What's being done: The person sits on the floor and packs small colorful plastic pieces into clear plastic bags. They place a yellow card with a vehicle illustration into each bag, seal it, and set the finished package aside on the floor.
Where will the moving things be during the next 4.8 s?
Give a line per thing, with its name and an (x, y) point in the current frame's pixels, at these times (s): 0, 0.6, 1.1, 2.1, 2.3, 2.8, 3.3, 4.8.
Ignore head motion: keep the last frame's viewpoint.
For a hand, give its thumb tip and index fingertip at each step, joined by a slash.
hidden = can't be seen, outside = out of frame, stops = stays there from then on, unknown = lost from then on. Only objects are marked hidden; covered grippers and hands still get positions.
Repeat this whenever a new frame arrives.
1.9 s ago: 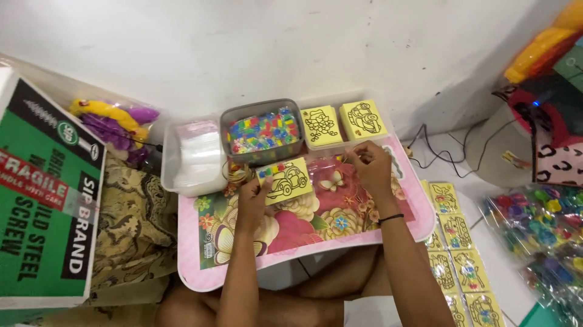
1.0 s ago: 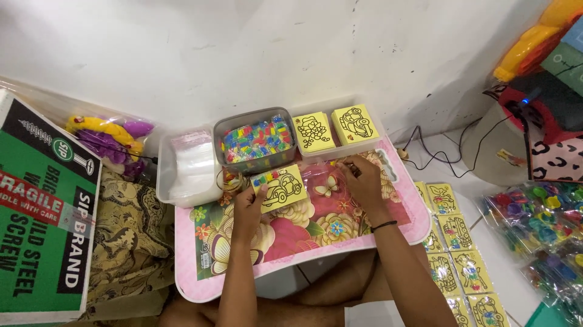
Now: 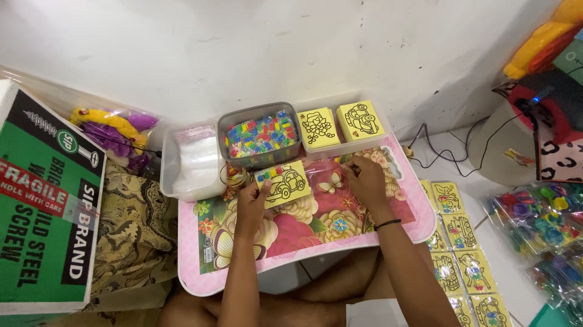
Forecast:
right hand: (343, 169)/(346, 168) (344, 171)/(347, 168) (342, 169)/(344, 169) (340, 163)/(340, 160) (342, 165)/(340, 162) (346, 164)/(348, 163) (347, 164)/(348, 159) (310, 169)/(313, 167)

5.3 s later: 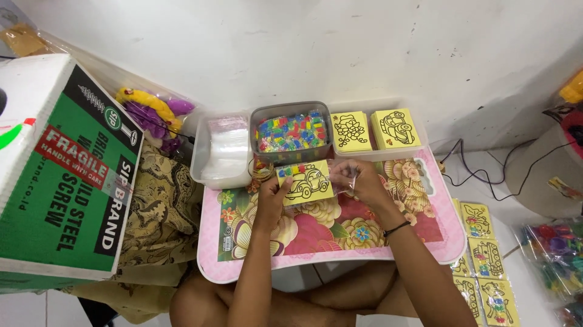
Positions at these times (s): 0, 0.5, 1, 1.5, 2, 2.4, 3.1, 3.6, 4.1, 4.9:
clear bag with yellow car card and colorful pieces: (306, 183) (307, 186) (313, 188) (314, 188) (312, 189) (312, 190) (312, 189) (313, 192) (313, 194) (310, 190)
left hand: (290, 175)/(295, 191) (291, 179)/(294, 192) (300, 183)/(298, 199) (306, 192)/(305, 192) (304, 194)/(304, 187) (303, 193)/(304, 185) stops
right hand: (331, 177)/(334, 172) (324, 190)/(324, 180) (327, 188)/(328, 183) (329, 194)/(326, 186) (331, 189)/(328, 180) (326, 197)/(327, 176) (321, 178)/(328, 179) (323, 182)/(325, 179) (320, 183)/(325, 180) (320, 196)/(320, 176)

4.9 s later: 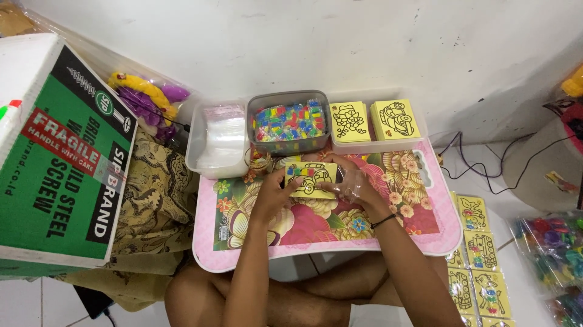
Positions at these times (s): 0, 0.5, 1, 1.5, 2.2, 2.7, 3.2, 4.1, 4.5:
clear bag with yellow car card and colorful pieces: (312, 181) (308, 173) (309, 173) (307, 172) (320, 169) (330, 175) (321, 172) stops
left hand: (302, 181)/(303, 178) (297, 176)/(298, 167) (297, 174)/(299, 165) (296, 174)/(297, 165) (315, 179)/(315, 183) (309, 174)/(309, 167) (310, 177)/(305, 174) (315, 175)/(312, 177) (315, 176)/(312, 178)
right hand: (321, 186)/(322, 166) (365, 154)/(349, 161) (357, 153)/(356, 163) (369, 148)/(357, 160) (333, 171)/(338, 178) (338, 170)/(341, 173) (339, 166)/(341, 170) (324, 181)/(339, 137) (324, 183)/(340, 132)

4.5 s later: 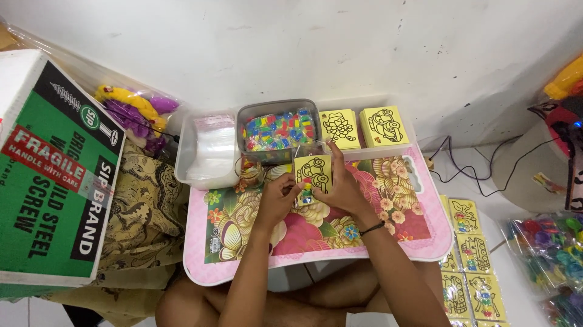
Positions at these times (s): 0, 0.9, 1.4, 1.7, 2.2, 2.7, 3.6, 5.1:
clear bag with yellow car card and colorful pieces: (313, 179) (310, 177) (309, 183) (310, 189) stops
left hand: (305, 183)/(302, 186) (302, 181)/(299, 183) (288, 174)/(286, 163) (290, 177)/(286, 159) (288, 177)/(290, 162) (287, 173)/(290, 173) (283, 171)/(289, 177) (286, 179)/(292, 186)
right hand: (314, 190)/(328, 139) (327, 174)/(344, 133) (324, 179)/(334, 137) (323, 179)/(322, 148) (322, 181)/(317, 157) (319, 181)/(313, 166) (323, 169)/(319, 175) (328, 174)/(324, 168)

